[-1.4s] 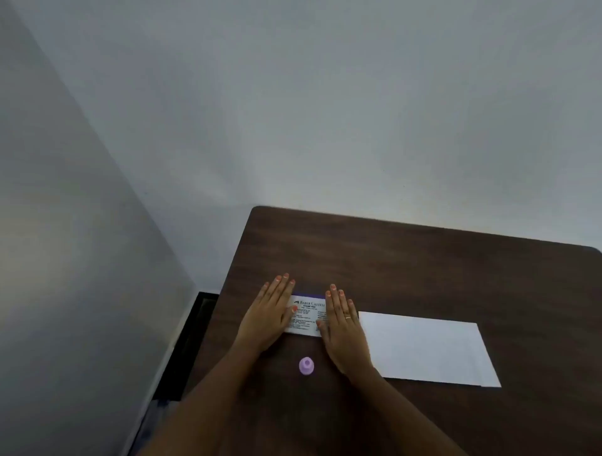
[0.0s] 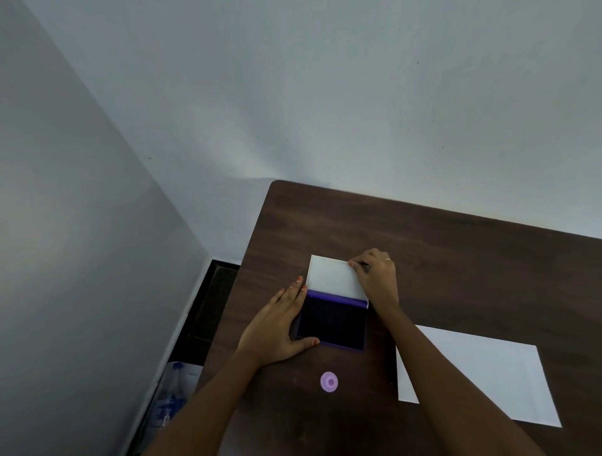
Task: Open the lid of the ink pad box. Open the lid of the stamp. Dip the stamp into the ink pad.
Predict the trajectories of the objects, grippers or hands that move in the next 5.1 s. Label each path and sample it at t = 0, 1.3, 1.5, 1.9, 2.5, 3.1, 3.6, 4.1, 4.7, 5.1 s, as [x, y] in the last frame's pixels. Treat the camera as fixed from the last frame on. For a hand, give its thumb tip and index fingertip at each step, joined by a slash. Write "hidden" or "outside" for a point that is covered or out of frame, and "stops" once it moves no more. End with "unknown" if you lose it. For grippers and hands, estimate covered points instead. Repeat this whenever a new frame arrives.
small pink stamp: [329, 381] [335, 377] [345, 369] [357, 363] [398, 354] [379, 336] [338, 322] [338, 323] [373, 314] [403, 327]
pink stamp cap with yellow smiley: [328, 387] [327, 386] [333, 374] [347, 368] [330, 375] [330, 382] stops
left hand: [319, 338]/[307, 282] [319, 390]/[315, 364] [340, 387]/[336, 359] [353, 377]/[349, 358] [335, 384]/[336, 364] [311, 349]/[305, 336] [309, 347]/[296, 312] [309, 349]/[296, 313] [309, 348]/[295, 311] [298, 332]/[287, 308]
right hand: [356, 264]/[354, 264] [328, 381]/[328, 376] [341, 370]/[341, 358] [360, 363]/[352, 356] [401, 366]/[384, 343] [377, 333]/[379, 324] [337, 322]/[336, 309] [335, 326]/[337, 309] [374, 320]/[366, 309] [408, 331]/[399, 320]

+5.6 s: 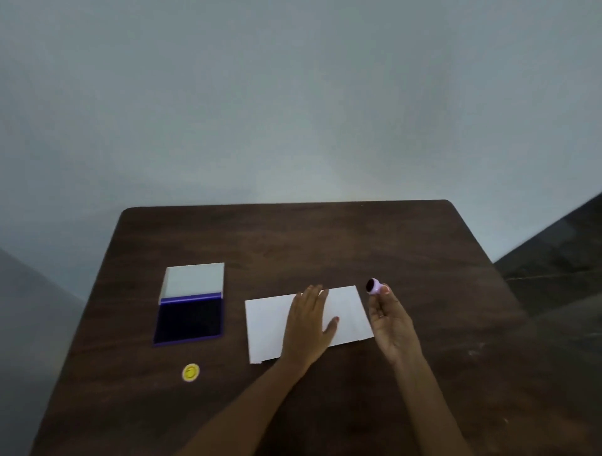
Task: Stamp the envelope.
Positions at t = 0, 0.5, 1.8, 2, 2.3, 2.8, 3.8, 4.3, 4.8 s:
small pink stamp: [374, 287] [389, 291] [349, 296] [349, 296] [349, 296] [390, 283] [405, 287] [395, 280] [284, 310]
left hand: [338, 314]/[326, 285] [368, 324]/[339, 285] [371, 326]/[343, 293] [372, 327]/[343, 294] [371, 327]/[342, 293] [369, 322]/[338, 285] [369, 321]/[338, 285] [345, 297]/[324, 273] [178, 353]/[178, 336]
right hand: [379, 290]/[376, 283] [398, 292]/[393, 284] [350, 295]/[350, 284] [350, 295]/[350, 285] [350, 295]/[350, 284] [396, 284]/[392, 281] [408, 284]/[403, 282] [399, 281]/[396, 278] [286, 312]/[279, 310]

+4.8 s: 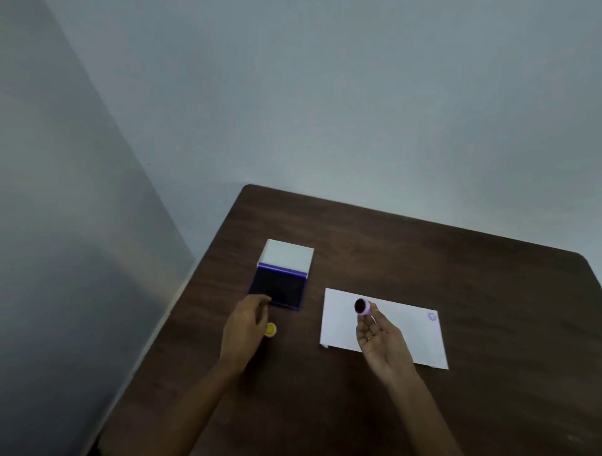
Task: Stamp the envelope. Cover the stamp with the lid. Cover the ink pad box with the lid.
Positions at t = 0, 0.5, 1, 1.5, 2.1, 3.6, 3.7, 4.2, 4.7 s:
white hinged ink pad lid: [286, 257] [286, 257] [286, 257] [286, 257] [286, 257] [288, 254] [288, 253] [279, 278] [280, 285]
small pink stamp: [363, 307] [297, 317] [279, 313] [269, 308] [270, 310] [267, 323] stops
pink stamp cap with yellow smiley: [270, 330] [270, 332] [257, 317] [255, 312] [260, 313] [266, 330] stops
left hand: [267, 309]/[269, 295] [273, 337]/[275, 314] [253, 315]/[260, 308] [250, 312]/[256, 305] [259, 312]/[260, 300] [264, 243]/[260, 237] [262, 243]/[258, 235] [250, 281]/[255, 273] [251, 300]/[258, 284]
right hand: [367, 307]/[361, 303] [298, 314]/[295, 310] [279, 312]/[279, 305] [260, 306]/[267, 300] [259, 310]/[267, 303] [305, 250]/[314, 248] [305, 251]/[315, 246] [300, 296]/[297, 280] [296, 315]/[297, 288]

